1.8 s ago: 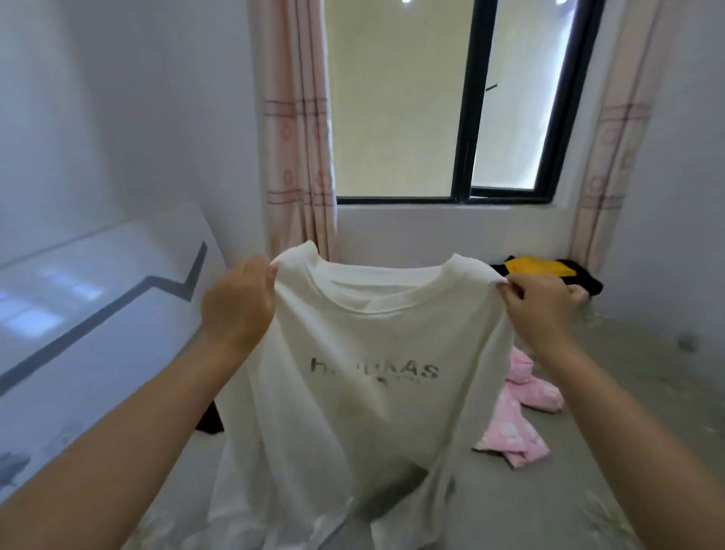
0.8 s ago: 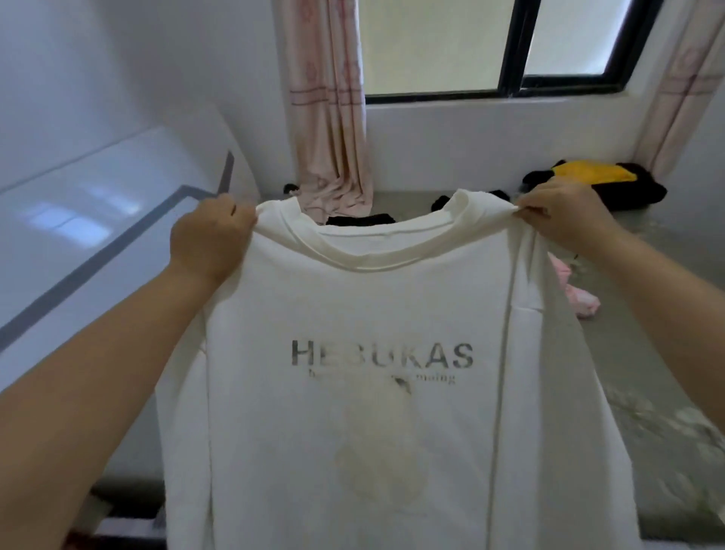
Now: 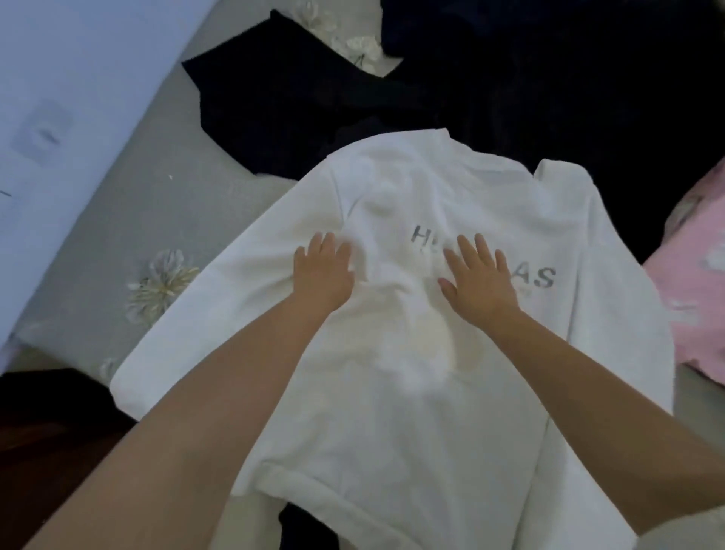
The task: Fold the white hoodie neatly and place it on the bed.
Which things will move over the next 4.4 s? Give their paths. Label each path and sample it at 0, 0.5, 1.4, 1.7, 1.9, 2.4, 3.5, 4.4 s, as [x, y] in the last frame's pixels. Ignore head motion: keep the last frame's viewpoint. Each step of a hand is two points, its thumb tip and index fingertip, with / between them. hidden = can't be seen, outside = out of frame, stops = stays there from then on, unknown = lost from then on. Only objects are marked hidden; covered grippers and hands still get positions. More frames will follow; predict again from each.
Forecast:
white sweatshirt: [436, 340] [425, 334] [293, 334] [413, 344] [426, 348] [428, 332] [429, 315] [425, 326]
left hand: [348, 265]/[344, 235] [202, 426]/[194, 394] [225, 175]/[254, 145] [380, 313]/[412, 284] [349, 305]/[367, 272] [311, 214]/[320, 219] [335, 265]/[349, 216] [409, 372]/[425, 326]
right hand: [441, 275]/[447, 242] [312, 355]/[316, 321] [435, 355]/[463, 322] [536, 397]/[568, 371] [493, 375]/[518, 354] [516, 291]/[522, 282] [511, 274]/[533, 274] [549, 518]/outside

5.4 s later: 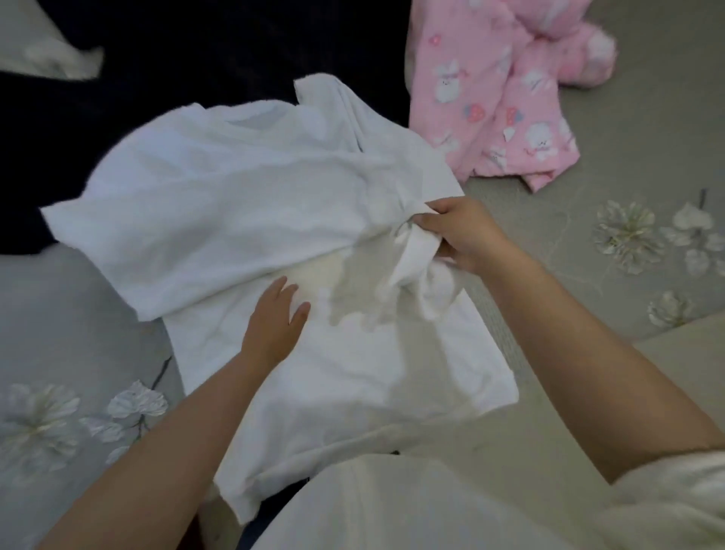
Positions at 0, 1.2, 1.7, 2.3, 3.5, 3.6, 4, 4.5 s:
white sweatshirt: [317, 278] [268, 255] [274, 259] [264, 252] [283, 254] [281, 251] [283, 254] [299, 261]
left hand: [303, 302]/[292, 281] [96, 274]/[117, 270] [92, 258]/[89, 259] [67, 234]/[41, 212] [98, 243]/[106, 238] [91, 253]/[100, 248] [177, 248]/[155, 217] [213, 265]/[192, 222]
right hand: [412, 221]/[406, 223] [366, 184]/[366, 183] [334, 149]/[331, 144] [398, 176]/[401, 164] [383, 121]/[380, 126] [389, 130]/[394, 125] [343, 155]/[348, 136] [389, 204]/[396, 173]

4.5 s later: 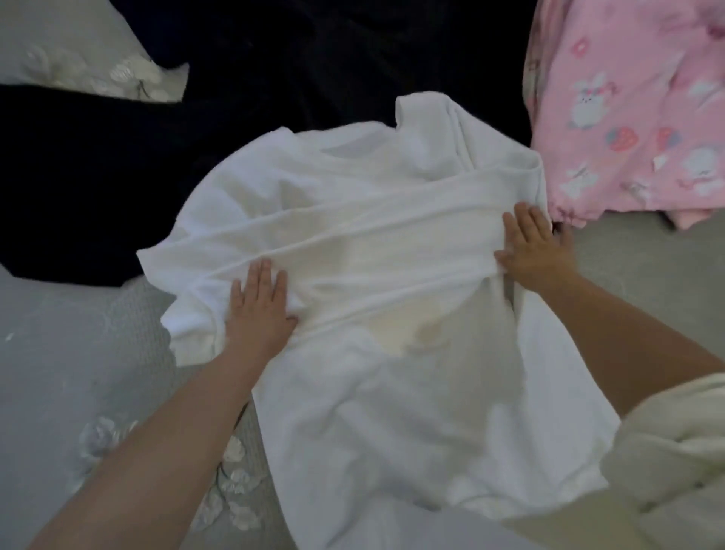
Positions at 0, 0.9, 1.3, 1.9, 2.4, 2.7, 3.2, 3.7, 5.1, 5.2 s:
white sweatshirt: [391, 312] [408, 318] [407, 333] [423, 393] [454, 421] [485, 432] [450, 389] [446, 409] [433, 478] [417, 424]
left hand: [298, 312]/[279, 264] [334, 392]/[324, 346] outside/[386, 495] [400, 531]/[385, 493] outside/[486, 523] outside/[527, 527] [480, 542]/[468, 528] outside/[384, 549] [123, 477]/[134, 454] [134, 383]/[138, 363]
right hand: [497, 249]/[507, 211] [551, 323]/[570, 281] [628, 541]/[598, 486] [698, 504]/[660, 466] outside/[714, 517] outside [665, 498]/[650, 453] outside/[696, 445] [694, 312]/[666, 305] [673, 258]/[648, 255]

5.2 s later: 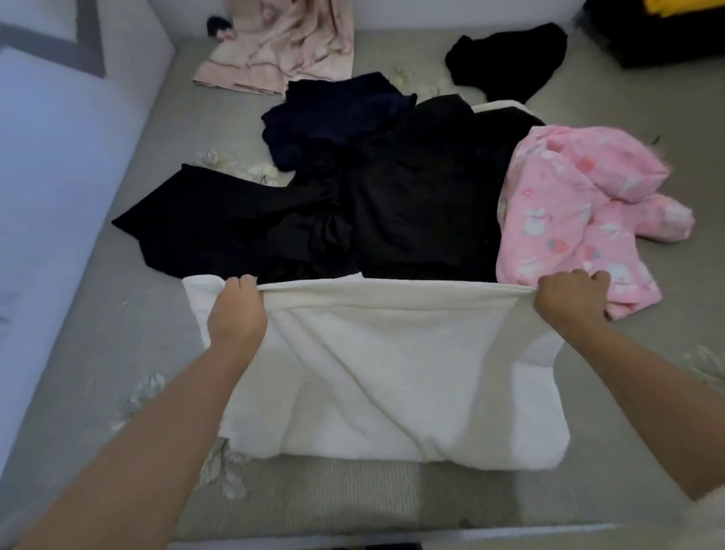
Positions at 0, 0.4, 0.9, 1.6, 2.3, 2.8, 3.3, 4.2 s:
white sweatshirt: [391, 369] [394, 360] [387, 352] [397, 356] [457, 388] [388, 381] [304, 367] [297, 352]
left hand: [242, 292]/[243, 289] [310, 319]/[299, 298] [235, 396]/[235, 407] [407, 379]/[419, 360] [508, 355]/[506, 348] [443, 315]/[452, 320] [223, 318]/[237, 327] [244, 351]/[249, 326]
right hand: [556, 292]/[548, 294] [514, 324]/[529, 310] [545, 421]/[559, 435] [523, 435]/[545, 452] [539, 439]/[561, 460] [478, 472]/[485, 476] [219, 471]/[225, 457] [268, 457]/[284, 407]

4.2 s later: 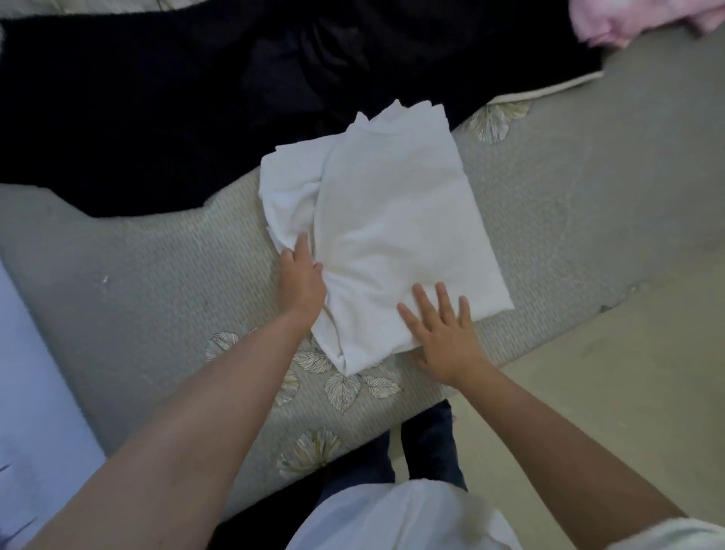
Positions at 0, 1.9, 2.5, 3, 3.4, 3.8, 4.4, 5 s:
white sweatshirt: [379, 232] [409, 234] outside outside outside outside outside outside
left hand: [313, 261]/[296, 231] [422, 302]/[400, 284] outside outside outside outside outside outside
right hand: [408, 349]/[398, 296] [537, 321]/[491, 291] outside outside outside outside outside outside

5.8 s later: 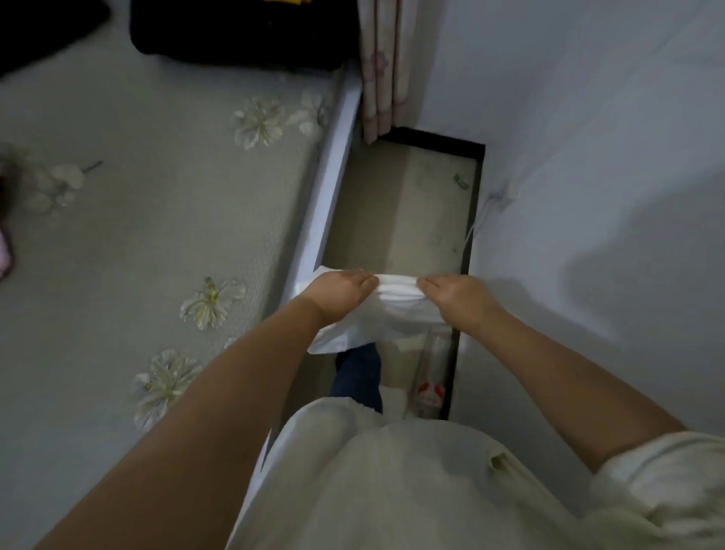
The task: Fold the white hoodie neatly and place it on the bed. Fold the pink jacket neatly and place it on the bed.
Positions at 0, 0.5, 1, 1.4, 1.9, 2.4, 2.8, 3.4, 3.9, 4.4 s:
white sweatshirt: [374, 308] outside outside outside outside outside outside outside hidden hidden
left hand: [359, 286]/[377, 263] outside outside outside outside outside outside [221, 77]/[203, 87] outside outside
right hand: [462, 323]/[435, 297] outside outside outside outside outside outside [226, 39]/[204, 47] outside outside

